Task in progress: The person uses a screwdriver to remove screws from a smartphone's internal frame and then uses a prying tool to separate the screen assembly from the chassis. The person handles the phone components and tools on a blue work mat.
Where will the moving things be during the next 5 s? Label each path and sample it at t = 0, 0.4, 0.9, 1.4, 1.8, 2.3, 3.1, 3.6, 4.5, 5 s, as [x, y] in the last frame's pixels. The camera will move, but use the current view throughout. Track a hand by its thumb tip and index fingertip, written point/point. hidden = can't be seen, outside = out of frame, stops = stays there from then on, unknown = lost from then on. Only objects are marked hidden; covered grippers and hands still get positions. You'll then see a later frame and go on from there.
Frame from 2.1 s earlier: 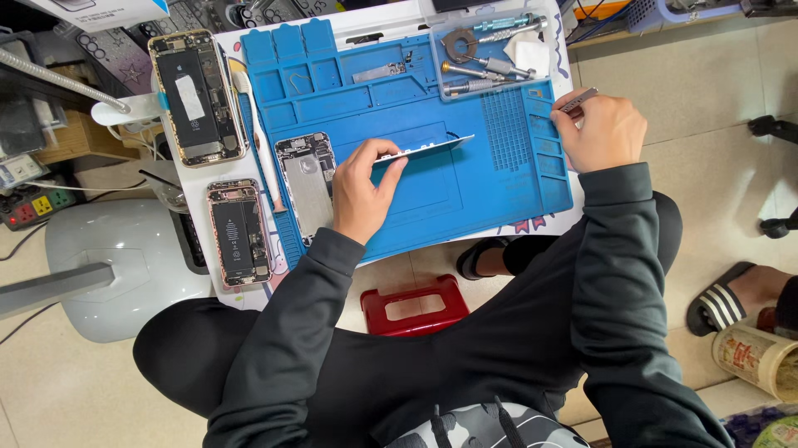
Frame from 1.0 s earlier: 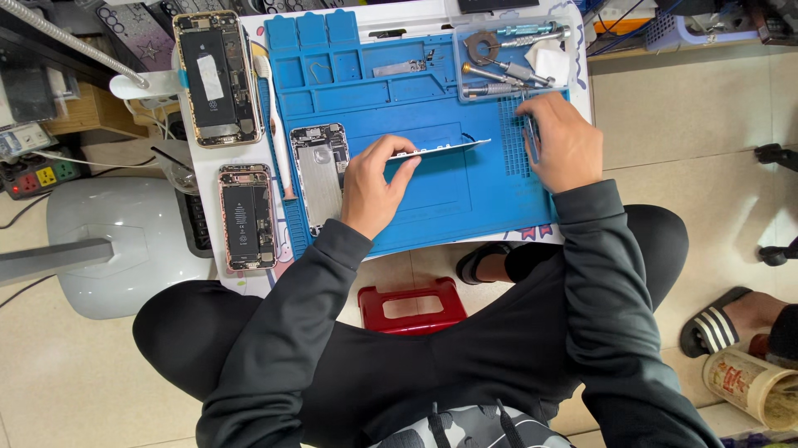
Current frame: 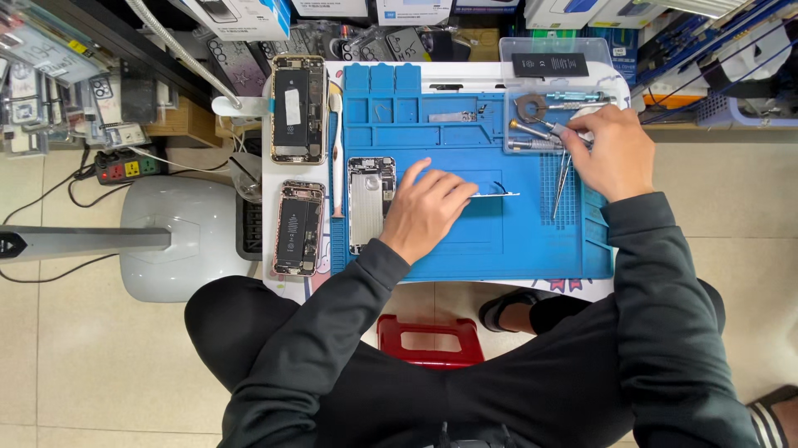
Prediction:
silver precision screwdriver: [562, 132] [600, 128] [536, 167] [521, 155] [509, 156] [503, 169] [500, 171] [491, 177] [479, 178] [483, 183]
right hand: [565, 133]/[571, 128] [582, 122]/[589, 114] [524, 172]/[523, 161] [506, 172]/[543, 129] [494, 178]/[545, 121] [485, 185]/[533, 144] [482, 185]/[524, 151] [493, 169]/[513, 170] [483, 172]/[479, 164] [480, 180]/[484, 170]

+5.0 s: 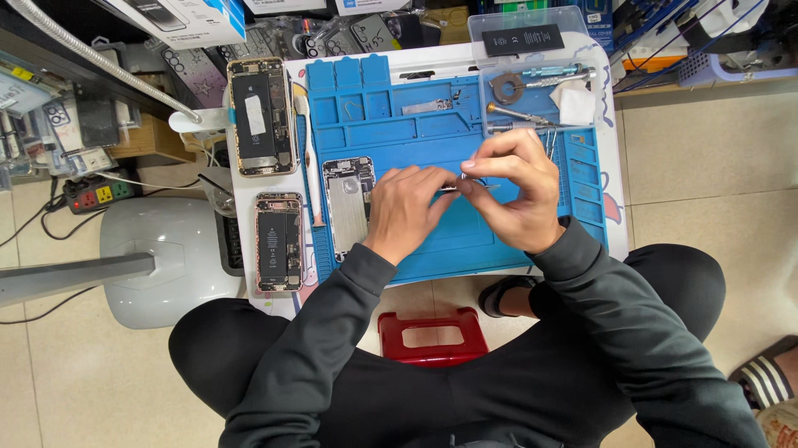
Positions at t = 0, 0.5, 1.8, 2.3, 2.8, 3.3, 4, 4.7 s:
silver precision screwdriver: [464, 179] [459, 178] [457, 178] [460, 177] [491, 158] [566, 81] [551, 103] [543, 114]
right hand: [461, 176]/[462, 165] [471, 168]/[460, 159] [468, 169]/[466, 157] [470, 167]/[467, 153] [510, 138]/[520, 116] [585, 70]/[595, 81] [567, 109]/[562, 96] [540, 161]/[537, 156]

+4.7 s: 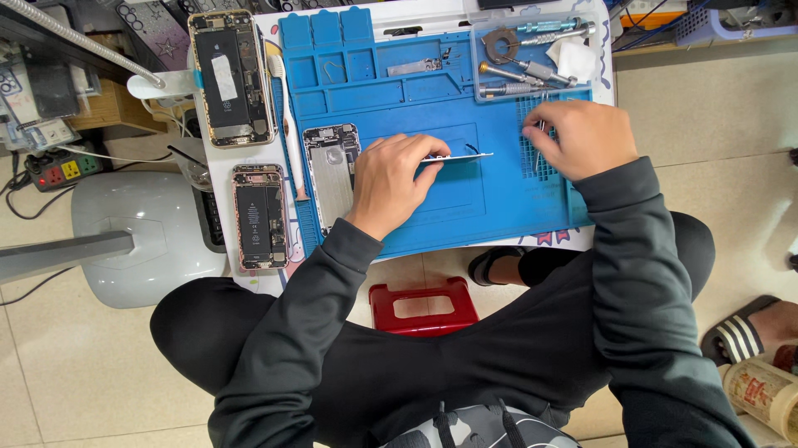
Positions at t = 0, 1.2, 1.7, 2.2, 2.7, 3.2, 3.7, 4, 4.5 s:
white phone screen assembly: [445, 158] [441, 160] [441, 159] [442, 159] [442, 160] [445, 160] [447, 162] [445, 164] [443, 184]
metal tweezers: [540, 149] [495, 150] [496, 153] [496, 150] [497, 151] [623, 114] [633, 114] [633, 110] [554, 160]
left hand: [436, 162]/[444, 156] [437, 163]/[443, 157] [437, 163]/[443, 157] [436, 163]/[443, 156] [437, 163]/[443, 157] [442, 161]/[444, 157] [444, 164]/[445, 160] [444, 166]/[445, 163] [431, 201]/[433, 196]
right hand: [535, 126]/[532, 121] [470, 147]/[466, 151] [470, 148]/[467, 154] [471, 147]/[467, 153] [472, 148]/[468, 154] [594, 113]/[585, 122] [609, 115]/[604, 121] [607, 113]/[605, 118] [534, 132]/[525, 127]

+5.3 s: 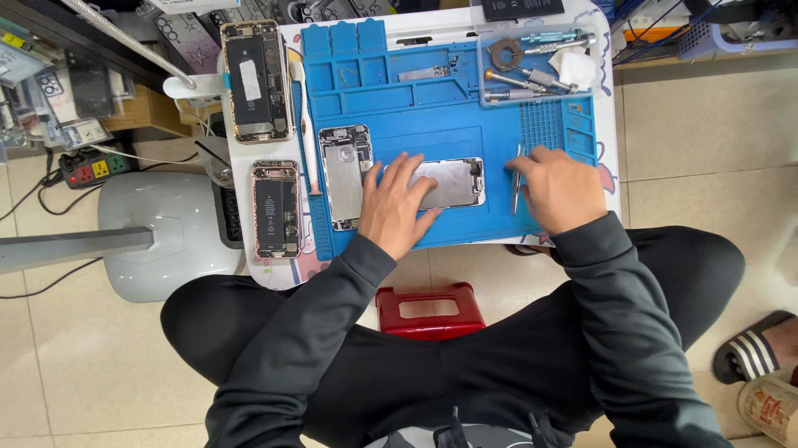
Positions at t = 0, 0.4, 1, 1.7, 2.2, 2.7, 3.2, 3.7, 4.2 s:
silver precision screwdriver: [542, 78] [542, 78] [542, 78] [542, 78] [542, 78] [538, 78] [546, 78] [569, 65] [522, 143]
left hand: [436, 210]/[432, 186] [441, 212]/[428, 172] [439, 203]/[427, 159] [448, 214]/[428, 165] [459, 217]/[442, 158] [459, 193]/[438, 147] [456, 194]/[434, 147] [459, 195]/[435, 151] [452, 190]/[438, 153]
right hand: [529, 189]/[520, 170] [482, 195]/[487, 180] [477, 149]/[477, 149] [462, 141]/[461, 142] [517, 132]/[513, 129] [547, 88]/[548, 79] [543, 83]/[548, 72] [557, 71]/[561, 63] [507, 138]/[509, 134]

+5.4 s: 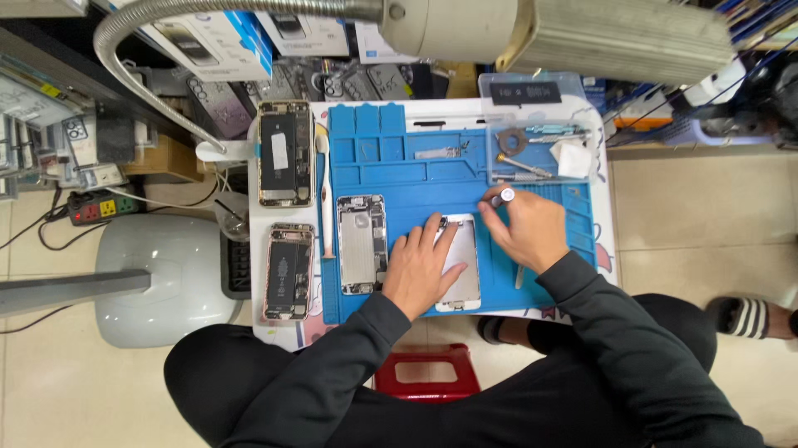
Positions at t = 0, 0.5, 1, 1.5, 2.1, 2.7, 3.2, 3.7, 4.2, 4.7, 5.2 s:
silver precision screwdriver: [499, 200] [499, 203] [503, 202] [487, 207] [486, 206] [483, 210] [477, 214] stops
right hand: [482, 206]/[489, 200] [483, 207]/[488, 198] [489, 204]/[490, 202] [473, 208]/[472, 204] [472, 209]/[471, 204] [469, 212]/[470, 207] [465, 215]/[467, 197] [469, 206]/[469, 202] [473, 210]/[473, 200] [467, 210]/[467, 204] [474, 211]/[469, 201]

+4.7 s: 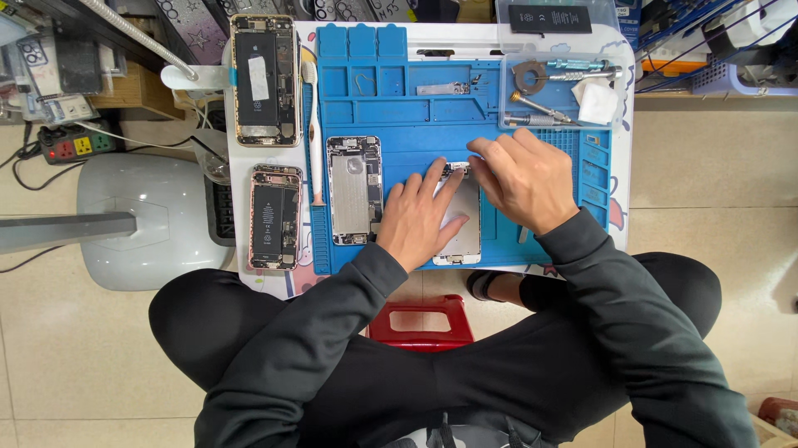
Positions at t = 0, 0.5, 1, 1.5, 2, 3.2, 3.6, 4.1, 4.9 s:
metal tweezers: [524, 234] [524, 234] [524, 234] [524, 234] [524, 234] [524, 234] [524, 234] [524, 234] [530, 218]
silver precision screwdriver: [478, 163] [481, 162] [486, 161] [501, 154] [509, 141] [516, 137] [590, 100] [568, 100] [560, 109]
left hand: [467, 218]/[459, 172] [467, 219]/[459, 173] [467, 218]/[460, 173] [468, 219]/[460, 173] [468, 214]/[459, 171] [482, 210]/[459, 160] [484, 209]/[463, 154] [479, 211]/[457, 152] [463, 230]/[458, 177]
right hand: [477, 155]/[477, 148] [484, 157]/[479, 146] [479, 158]/[482, 141] [490, 154]/[497, 136] [495, 139]/[513, 124] [506, 139]/[517, 127] [577, 93]/[591, 93] [565, 105]/[572, 93] [537, 203]/[532, 200]

